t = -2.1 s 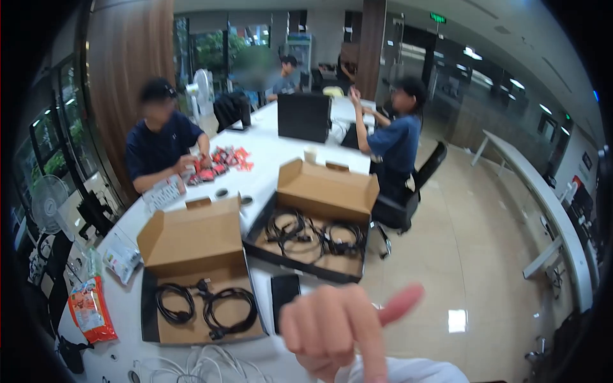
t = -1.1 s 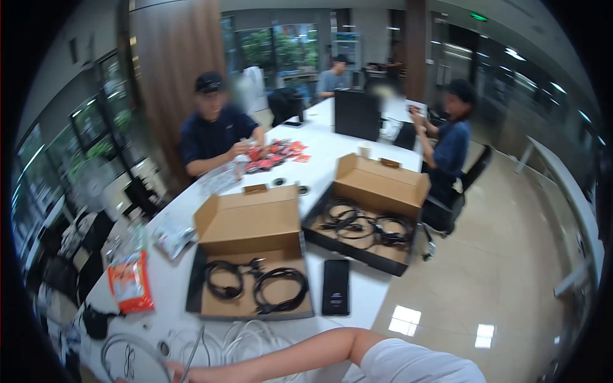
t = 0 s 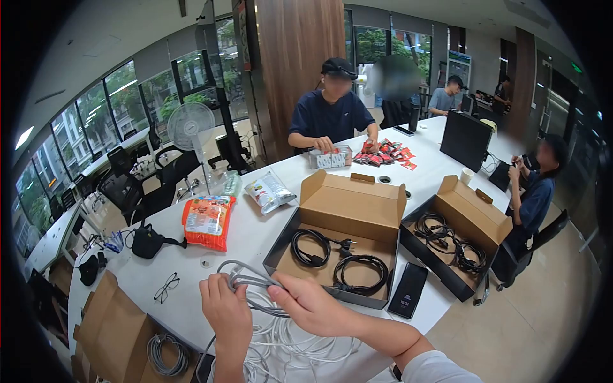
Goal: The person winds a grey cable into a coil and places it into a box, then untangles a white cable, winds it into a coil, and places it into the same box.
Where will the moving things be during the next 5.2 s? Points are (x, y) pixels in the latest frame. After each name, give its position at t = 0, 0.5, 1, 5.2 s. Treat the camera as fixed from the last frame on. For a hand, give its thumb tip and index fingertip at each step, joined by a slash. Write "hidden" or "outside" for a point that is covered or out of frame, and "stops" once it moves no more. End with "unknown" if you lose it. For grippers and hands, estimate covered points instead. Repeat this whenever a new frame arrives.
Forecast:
left hand: (244, 291)/(230, 283) (238, 286)/(234, 276) (228, 288)/(233, 273) (195, 318)/(210, 338)
right hand: (271, 290)/(278, 295) (271, 288)/(280, 301) (270, 281)/(278, 299) (281, 265)/(274, 299)

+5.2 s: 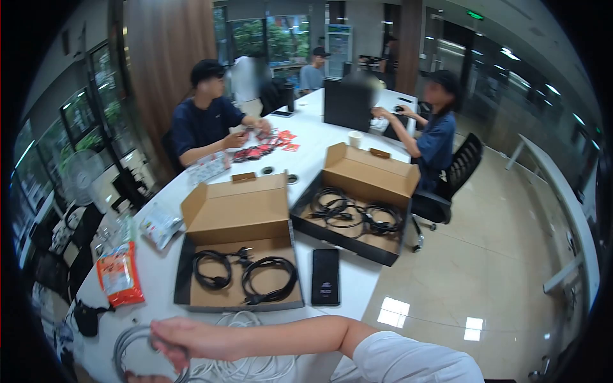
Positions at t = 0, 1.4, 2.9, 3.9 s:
grey network cable: (146, 354) (109, 369) (153, 329) (161, 335)
right hand: (153, 317)/(166, 350) outside (164, 349)/(154, 298) (167, 359)/(149, 302)

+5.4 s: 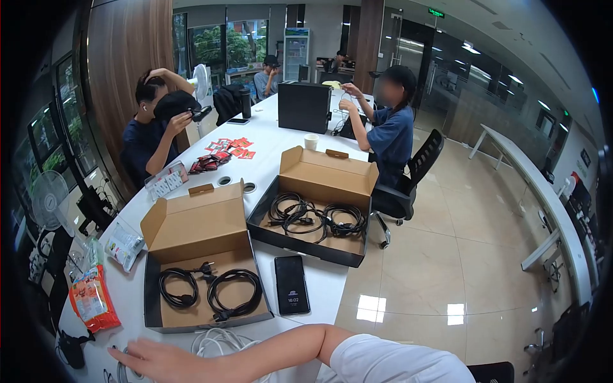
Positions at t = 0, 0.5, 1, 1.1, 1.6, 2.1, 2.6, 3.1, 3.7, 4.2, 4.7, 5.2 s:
grey network cable: hidden hidden (159, 381) outside (131, 374) hidden hidden hidden hidden outside outside outside

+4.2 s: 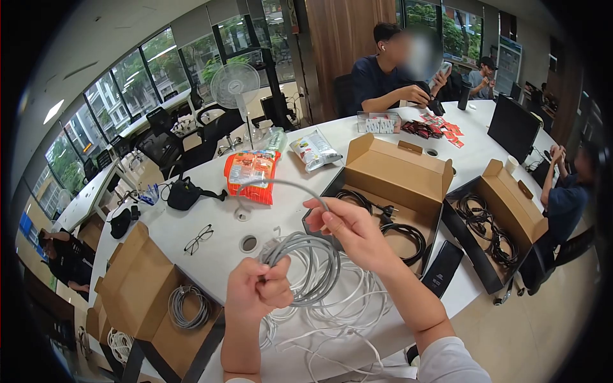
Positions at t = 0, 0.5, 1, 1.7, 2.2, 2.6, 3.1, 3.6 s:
grey network cable: (302, 268) (301, 266) (299, 279) (292, 270) (291, 271) (302, 267) (250, 230) (242, 235)
left hand: (260, 266)/(261, 277) (273, 255)/(282, 266) (272, 289)/(317, 284) (280, 315)/(279, 302) (253, 279)/(281, 300) (293, 299)/(299, 303) (218, 243)/(228, 257) (203, 262)/(216, 277)
right hand: (324, 216)/(308, 206) (306, 237)/(295, 224) (310, 256)/(294, 250) (317, 230)/(306, 249) (311, 216)/(336, 253) (308, 219)/(336, 248) (296, 250)/(294, 241) (278, 284)/(266, 281)

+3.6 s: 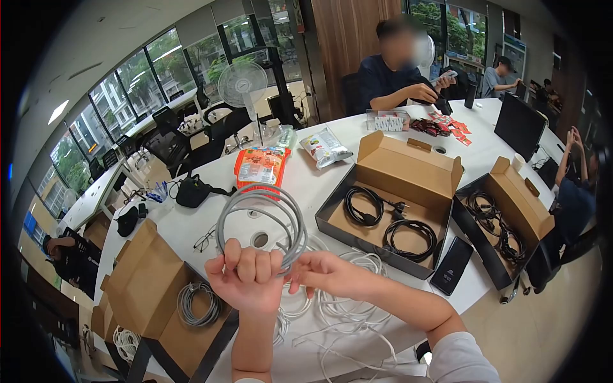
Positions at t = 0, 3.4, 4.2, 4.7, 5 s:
grey network cable: (261, 228) hidden (303, 255) (282, 227) (287, 230)

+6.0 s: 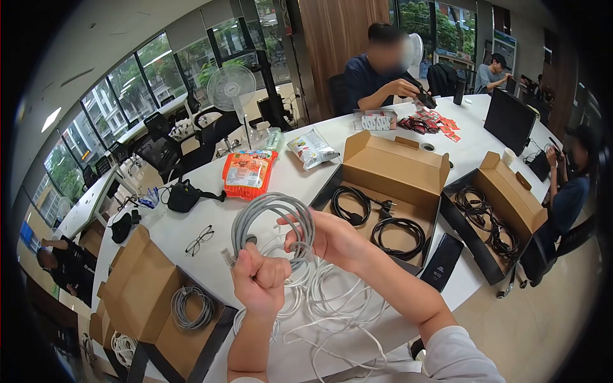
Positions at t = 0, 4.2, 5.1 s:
grey network cable: (273, 233) (272, 234) (248, 254)
left hand: (236, 250)/(251, 275) (205, 257)/(242, 228) (180, 254)/(214, 259)
right hand: (307, 210)/(282, 221) (283, 262)/(272, 251) (290, 277)/(271, 272)

